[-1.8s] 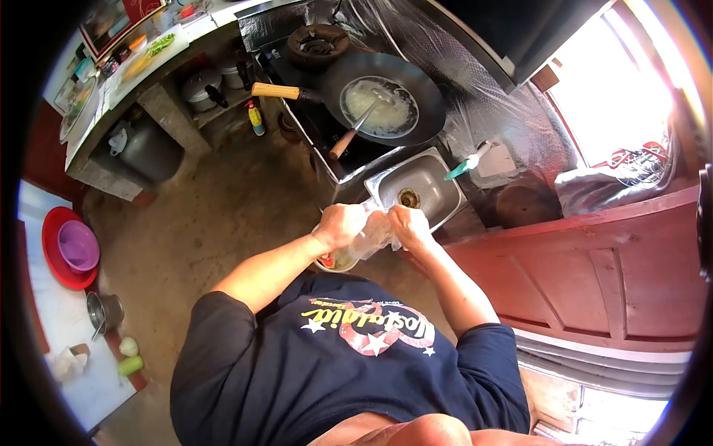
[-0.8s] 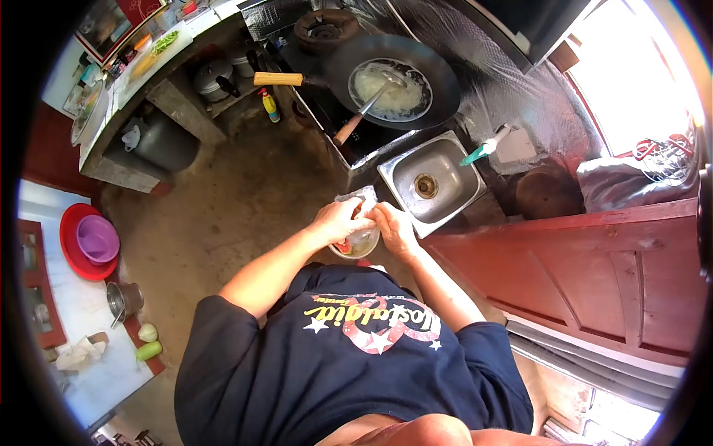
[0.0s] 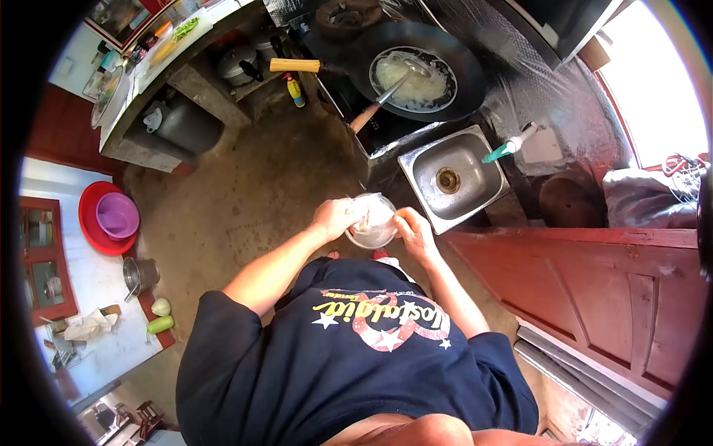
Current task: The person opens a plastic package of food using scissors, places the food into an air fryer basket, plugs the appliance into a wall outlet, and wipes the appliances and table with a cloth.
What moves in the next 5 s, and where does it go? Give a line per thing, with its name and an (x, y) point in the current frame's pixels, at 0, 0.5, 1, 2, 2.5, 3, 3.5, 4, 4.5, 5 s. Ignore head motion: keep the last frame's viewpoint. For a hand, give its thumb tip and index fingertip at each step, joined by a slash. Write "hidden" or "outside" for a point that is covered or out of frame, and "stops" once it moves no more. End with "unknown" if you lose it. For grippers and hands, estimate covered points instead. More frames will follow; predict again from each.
clear plastic food wrapper: (373, 217) (375, 233) (378, 224) (390, 203) (388, 222) (381, 223) (379, 220) (385, 231) (398, 237) (381, 235)
pale slab of food: (371, 215) (378, 232) (378, 225) (383, 217) (377, 224) (373, 226) (375, 223) (370, 222) (328, 213) (326, 250)
left hand: (359, 214)/(357, 212) (374, 228)/(366, 223) (378, 228)/(369, 223) (372, 214)/(374, 214) (369, 222)/(369, 218) (368, 227)/(367, 221) (374, 230)/(366, 226) (363, 224)/(360, 217) (322, 216)/(322, 213) (320, 252)/(318, 250)
right hand: (393, 217)/(393, 217) (386, 218)/(386, 217) (398, 214)/(399, 213) (402, 229)/(395, 234) (413, 222)/(410, 214) (404, 219)/(403, 220) (396, 212)/(397, 210) (408, 219)/(408, 219) (419, 237)/(417, 239) (395, 225)/(398, 224)

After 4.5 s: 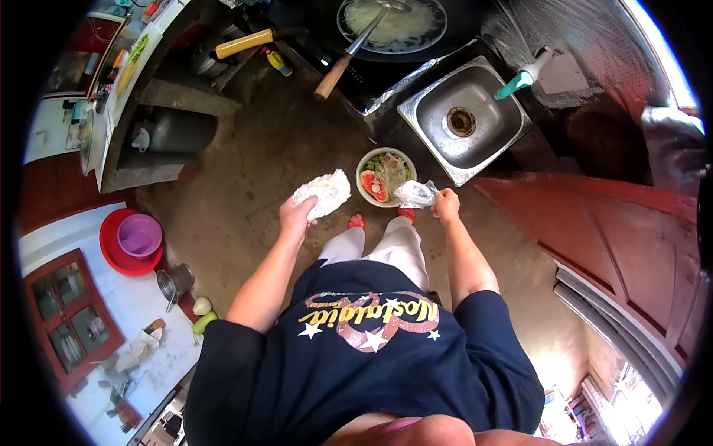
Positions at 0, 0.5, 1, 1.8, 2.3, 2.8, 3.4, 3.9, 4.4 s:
clear plastic food wrapper: (416, 194) (398, 193) (391, 172) (391, 172) hidden hidden hidden hidden hidden
pale slab of food: (323, 193) (334, 233) (348, 226) (258, 349) (247, 403) (234, 426) (217, 429) (223, 430) (204, 418)
left hand: (316, 199)/(316, 194) (327, 234)/(326, 230) (340, 230)/(339, 228) (253, 362)/(256, 355) (248, 412)/(248, 407) (235, 432)/(235, 430) (219, 435)/(219, 432) (223, 434)/(223, 432) (203, 421)/(204, 419)
right hand: (437, 194)/(435, 197) (410, 181)/(413, 179) (393, 197)/(393, 197) (291, 304)/(298, 303) (249, 314)/(253, 311) (203, 363)/(204, 361) (205, 375)/(205, 374) (191, 389)/(191, 389) (173, 380)/(173, 380)

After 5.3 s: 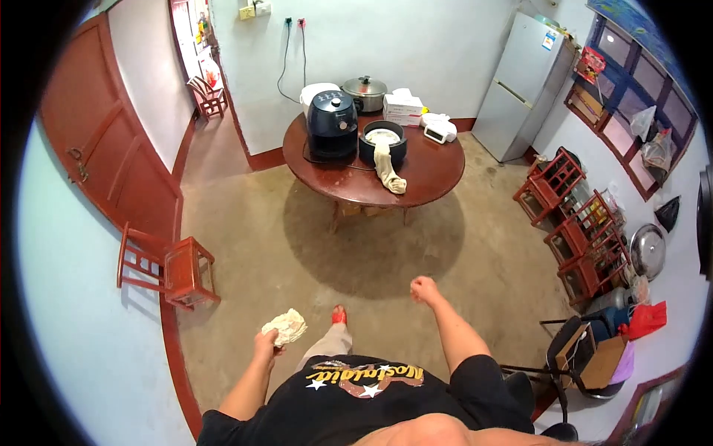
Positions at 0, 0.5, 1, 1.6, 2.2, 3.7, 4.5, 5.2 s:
pale slab of food: (285, 327) (341, 178) (381, 130) (382, 139) stops
beige wiping cloth: (388, 171) (388, 171) (382, 162) (388, 172) (381, 167) (349, 151) (343, 150) (311, 160)
left hand: (277, 331)/(281, 330) (335, 169)/(335, 172) (379, 121)/(378, 125) (385, 132)/(386, 138) (380, 137)/(380, 145) (348, 145)/(344, 151) (337, 153)/(338, 149) (325, 159)/(325, 156)
right hand: (412, 287)/(413, 290) (403, 195)/(403, 197) (389, 172)/(390, 168) (388, 172)/(388, 171) (387, 170)/(388, 169) (369, 170)/(368, 171) (386, 184)/(384, 184) (375, 192)/(375, 193)

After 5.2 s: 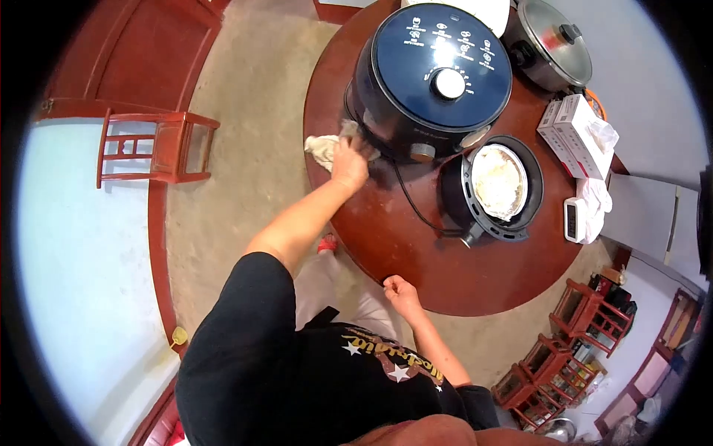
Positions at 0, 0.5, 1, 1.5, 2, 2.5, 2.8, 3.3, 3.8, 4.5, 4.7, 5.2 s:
pale slab of food: (497, 181) (497, 181) (497, 181) (497, 181) (497, 181) (497, 181) (497, 181) (497, 181) (497, 181) (459, 224) (425, 208) hidden
beige wiping cloth: (330, 149) (396, 189) (327, 174) (438, 272) (512, 252) (432, 325) (390, 306) (337, 294) (293, 229) (212, 210) (213, 196) (272, 121)
black air fryer basket: (495, 187) (495, 187) (495, 187) (495, 187) (495, 187) (495, 187) (495, 187) (495, 187) (495, 191) (457, 225) (425, 208) (411, 164)
left hand: (362, 158)/(370, 147) (407, 225)/(421, 216) (333, 201)/(343, 191) (438, 260)/(438, 248) (450, 279)/(447, 273) (450, 311)/(440, 296) (402, 281)/(411, 299) (338, 274)/(349, 278) (298, 208)/(300, 205) (213, 193)/(214, 190) (215, 177)/(216, 174) (278, 97)/(281, 95)
right hand: (387, 289)/(387, 285) (392, 300)/(392, 298) (388, 308)/(389, 308) (431, 293)/(447, 279) (517, 265)/(529, 250) (437, 330)/(446, 318) (403, 312)/(399, 306) (350, 282)/(355, 277) (456, 244)/(469, 244) (431, 290)/(436, 289) (405, 283)/(413, 277) (404, 206)/(414, 199)

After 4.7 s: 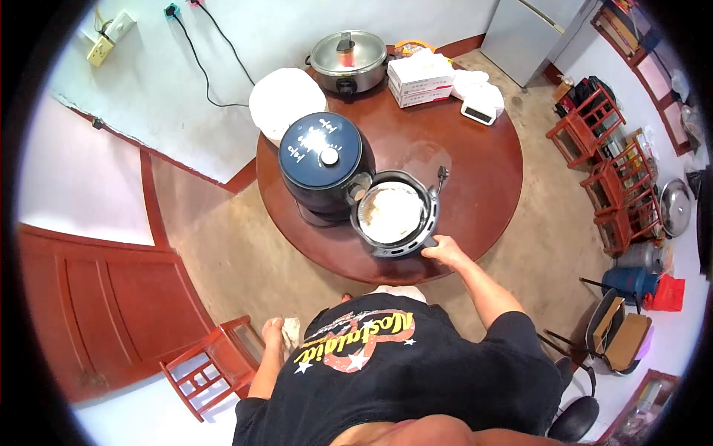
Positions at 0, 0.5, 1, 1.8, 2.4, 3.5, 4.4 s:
beige wiping cloth: (291, 332) (283, 252) (269, 147) hidden hidden (269, 192) (221, 336)
black air fryer basket: (394, 214) (367, 206) (366, 207) (370, 191) (369, 191) (365, 211) hidden
black power plug with cord: (442, 174) (442, 174) (442, 174) (442, 174) (442, 174) (445, 174) (140, 228)
left hand: (281, 321)/(281, 319) (275, 239)/(275, 238) (272, 127)/(268, 125) (294, 122)/(295, 128) (294, 123)/(295, 128) (261, 173)/(262, 176) (208, 328)/(211, 327)
right hand: (424, 252)/(427, 247) (383, 225)/(385, 217) (381, 224)/(388, 218) (365, 212)/(374, 206) (365, 210)/(374, 205) (440, 183)/(445, 183) (144, 236)/(143, 227)

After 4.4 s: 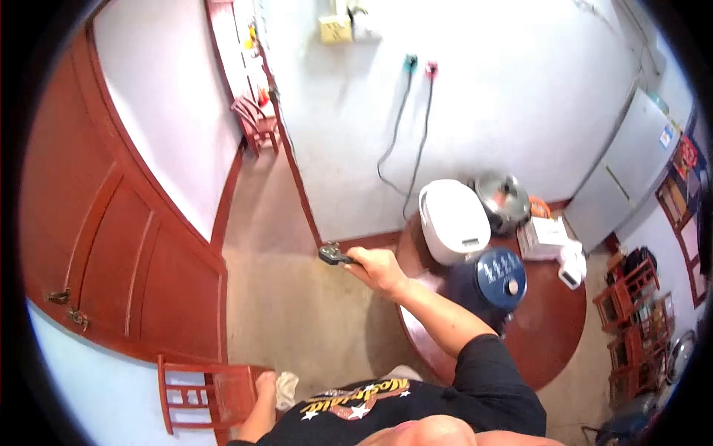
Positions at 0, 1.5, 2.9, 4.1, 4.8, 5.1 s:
beige wiping cloth: (285, 389) (319, 228) (325, 219) (300, 182) (311, 171) (304, 164)
dark blue air fryer: (488, 287) (488, 287) (480, 285) (465, 285) (470, 322) (465, 322)
black power plug with cord: (331, 254) (300, 189) (305, 179) (269, 149) (282, 136) (276, 129)
left hand: (274, 374)/(277, 375) (323, 209)/(325, 215) (330, 200)/(329, 207) (296, 161)/(297, 167) (308, 149)/(308, 155) (302, 142)/(302, 149)
right hand: (348, 269)/(354, 261) (377, 204)/(377, 209) (505, 233)/(513, 238) (474, 232)/(479, 236) (492, 325)/(484, 327) (482, 326)/(476, 327)

